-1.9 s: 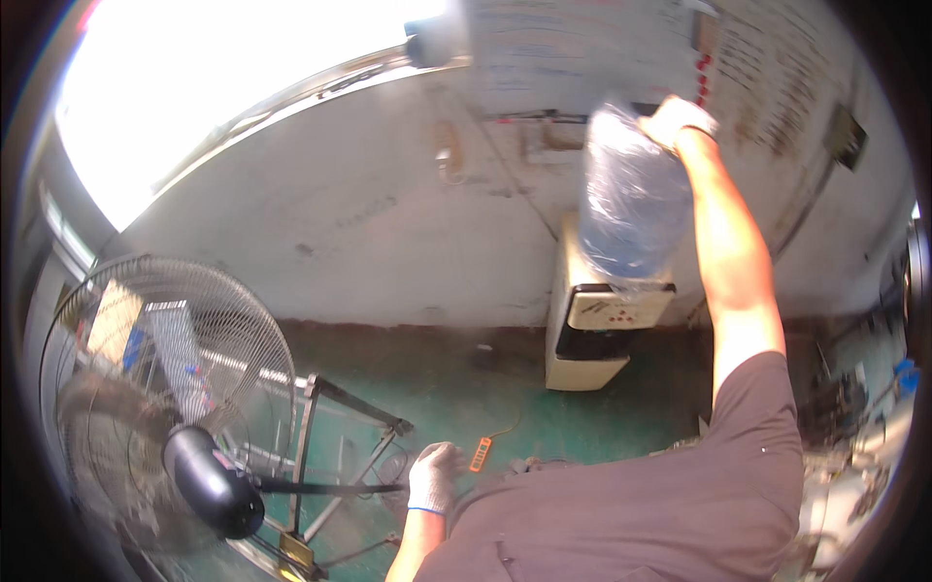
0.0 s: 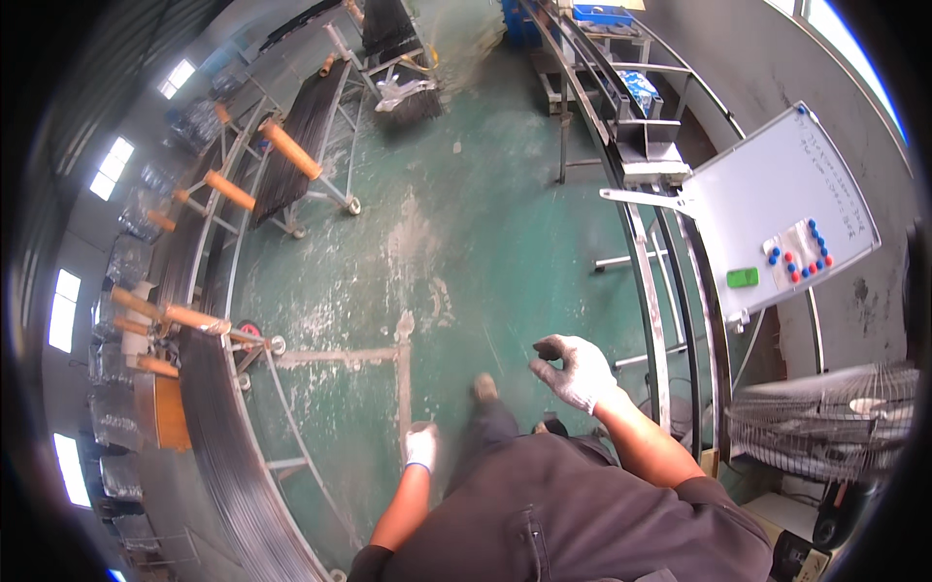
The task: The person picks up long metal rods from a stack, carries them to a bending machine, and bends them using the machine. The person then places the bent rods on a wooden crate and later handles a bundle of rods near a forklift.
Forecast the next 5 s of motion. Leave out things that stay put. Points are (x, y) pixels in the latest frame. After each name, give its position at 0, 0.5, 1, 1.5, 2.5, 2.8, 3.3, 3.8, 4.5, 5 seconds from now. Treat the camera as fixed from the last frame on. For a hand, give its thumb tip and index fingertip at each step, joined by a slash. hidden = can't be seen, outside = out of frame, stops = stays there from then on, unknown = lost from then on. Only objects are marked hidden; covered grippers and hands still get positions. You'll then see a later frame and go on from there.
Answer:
left hand: (440, 428)/(444, 431) (440, 249)/(439, 251) (439, 196)/(440, 202) (441, 130)/(440, 135) (453, 39)/(453, 43) (443, 19)/(443, 23) (426, 29)/(427, 30) (430, 15)/(430, 18) outside/(427, 0) outside
right hand: (537, 366)/(543, 349) (571, 265)/(579, 269) (538, 146)/(545, 152) (528, 91)/(536, 96) (490, 16)/(496, 20) (500, 41)/(505, 45) (472, 6)/(475, 9) (476, 3)/(480, 5) outside outside

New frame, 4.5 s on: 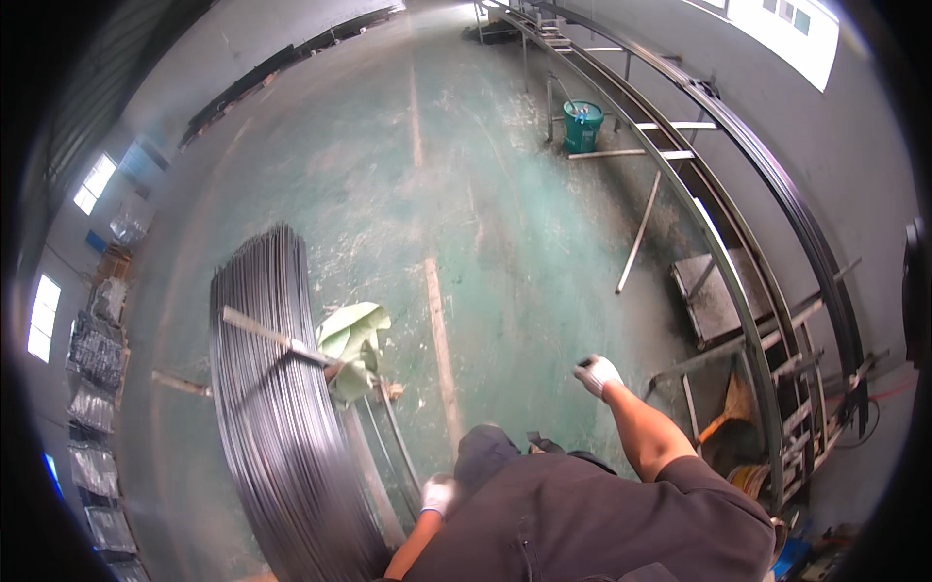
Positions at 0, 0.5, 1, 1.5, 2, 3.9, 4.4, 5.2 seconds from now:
left hand: (452, 481)/(456, 480) (401, 326)/(398, 331) (383, 245)/(384, 248) (374, 179)/(374, 184) (357, 127)/(356, 130) (340, 62)/(340, 64) (346, 54)/(347, 56) (344, 50)/(344, 52)
right hand: (576, 370)/(581, 367) (556, 311)/(563, 320) (494, 187)/(500, 191) (440, 118)/(446, 120) (443, 127)/(447, 131) (394, 65)/(396, 66) (366, 35)/(369, 36) (381, 44)/(383, 46)

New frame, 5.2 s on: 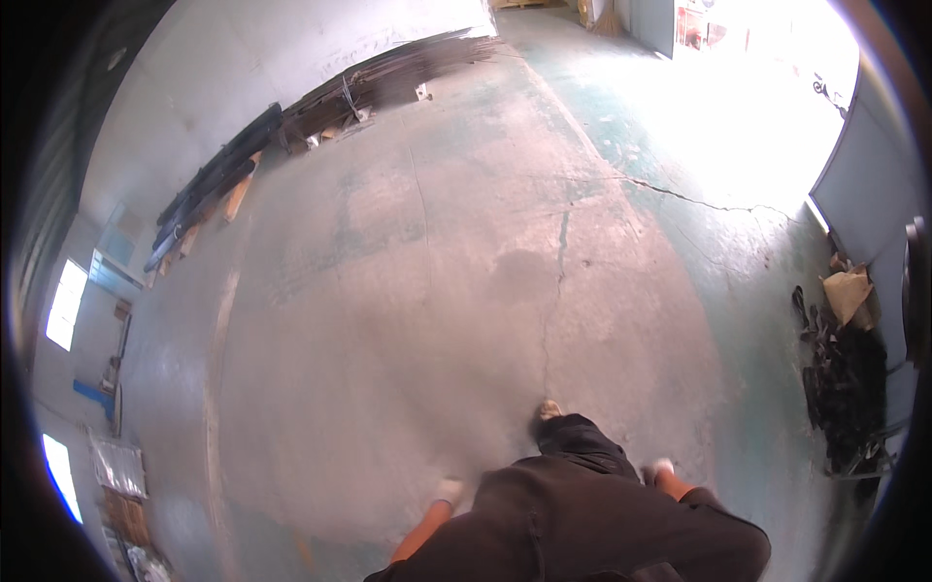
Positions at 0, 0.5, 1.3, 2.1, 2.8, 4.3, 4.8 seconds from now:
left hand: (463, 479)/(463, 481) (447, 352)/(449, 355) (413, 186)/(416, 189) (374, 135)/(376, 139) (372, 111)/(373, 115) (370, 84)/(371, 85) (370, 82)/(370, 84)
right hand: (646, 479)/(645, 474) (504, 207)/(509, 205) (476, 121)/(481, 124) (475, 142)/(479, 145) (405, 72)/(409, 74) stops

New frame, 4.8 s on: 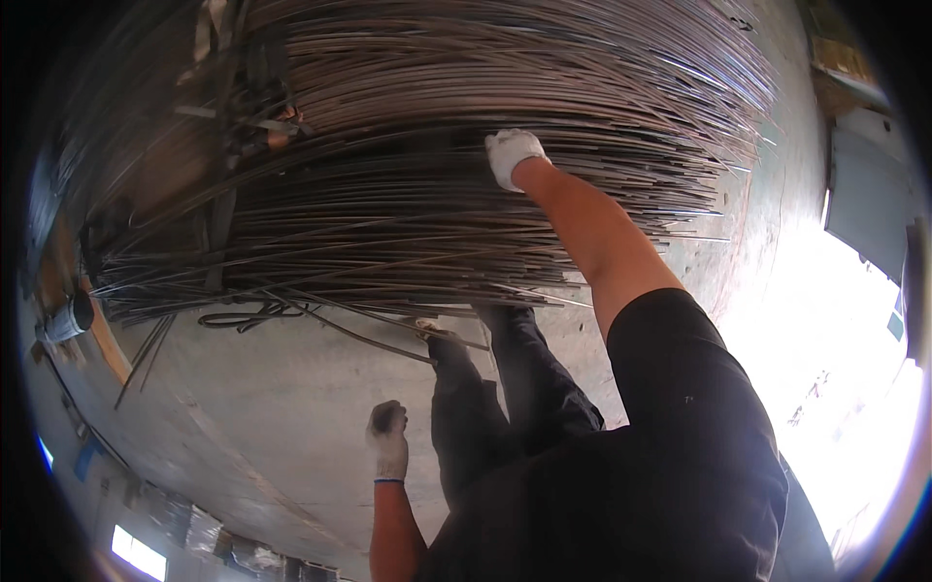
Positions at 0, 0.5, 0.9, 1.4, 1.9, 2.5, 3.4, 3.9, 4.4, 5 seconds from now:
small bunch of long metal rods: (400, 132) (382, 143) (361, 154) (414, 175) (419, 199) (502, 264) outside outside outside outside
left hand: (398, 409)/(396, 404) (413, 421)/(412, 417) (409, 410)/(407, 405) (414, 409)/(413, 404) (423, 383)/(420, 377) (476, 303)/(490, 315) unknown
right hand: (508, 163)/(500, 148) (510, 171)/(505, 168) (504, 173)/(505, 164) (607, 230)/(620, 214) (581, 237)/(601, 218) (756, 401)/(765, 404) (690, 427)/(699, 418) (597, 549)/(601, 543) (530, 579)/(530, 578) (488, 553)/(485, 552)

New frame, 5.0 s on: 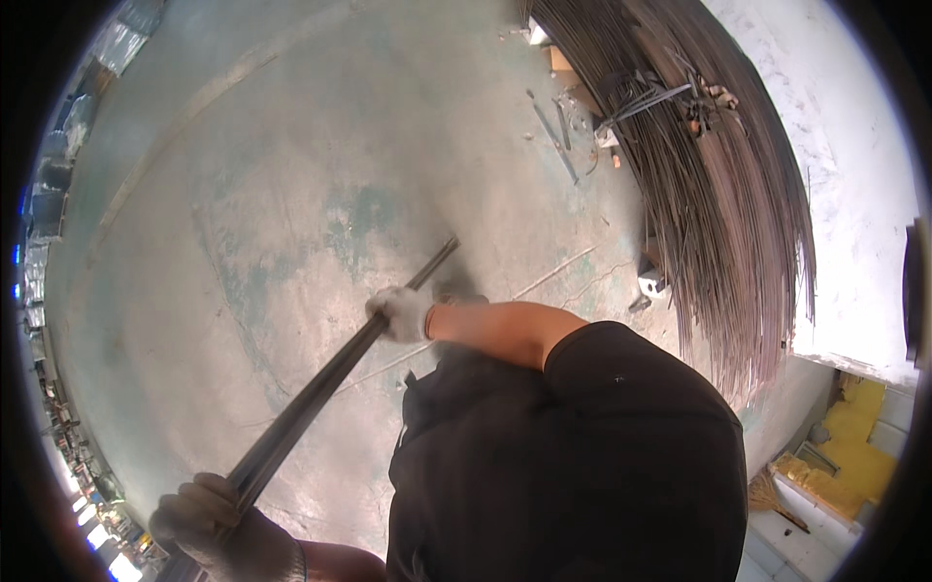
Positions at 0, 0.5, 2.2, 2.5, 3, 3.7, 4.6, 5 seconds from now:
small bunch of long metal rods: (262, 458) (175, 442) (171, 325) (140, 353) (119, 394) (109, 423) (112, 450) (108, 465)
left hand: (169, 521)/(204, 533) (129, 464)/(135, 442) (174, 468)/(177, 467) (164, 457)/(167, 457) (165, 473)/(166, 474) (140, 482)/(142, 481) (138, 499)/(140, 498) (137, 502)/(139, 502)
right hand: (372, 331)/(377, 321) (292, 360)/(299, 347) (175, 335)/(178, 323) (142, 360)/(146, 355) (119, 399)/(121, 393) (110, 429)/(110, 421) (112, 453)/(112, 448) (110, 469)/(108, 463)

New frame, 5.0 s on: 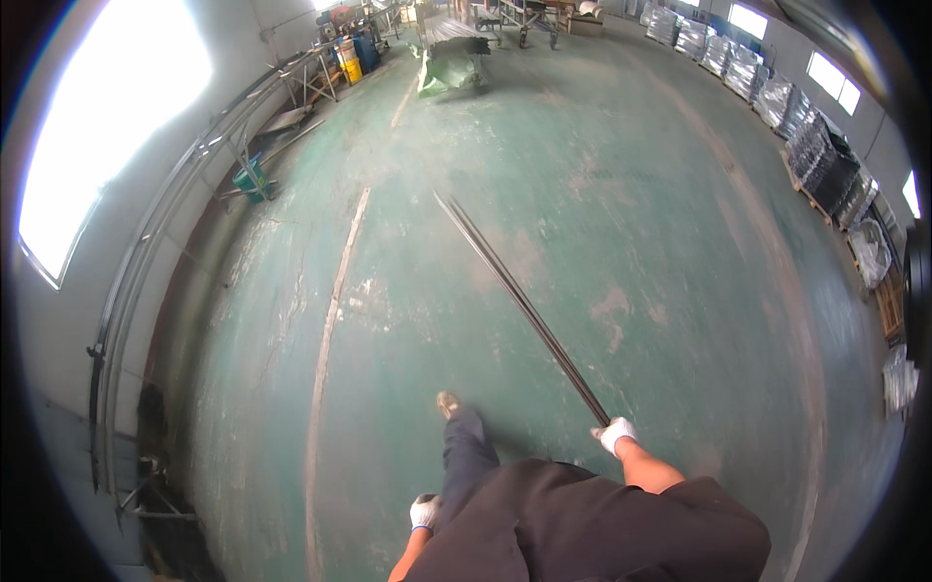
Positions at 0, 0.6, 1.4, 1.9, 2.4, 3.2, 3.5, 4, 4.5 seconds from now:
small bunch of long metal rods: (604, 420) (498, 326) (409, 182) (390, 145) (390, 107) (388, 74) (392, 56) (394, 31) (395, 9)
left hand: (438, 495)/(436, 494) (319, 317)/(321, 320) (306, 210)/(308, 214) (305, 172)/(307, 175) (321, 130)/(321, 134) (336, 87)/(336, 90) (345, 77)/(345, 79) (364, 41)/(365, 42) (379, 17)/(380, 18)
right hand: (593, 433)/(610, 430) (491, 335)/(508, 339) (403, 183)/(415, 187) (382, 145)/(393, 150) (384, 109)/(388, 111) (382, 73)/(388, 77) (387, 55)/(393, 59) (389, 31)/(393, 34) (391, 11)/(392, 12)

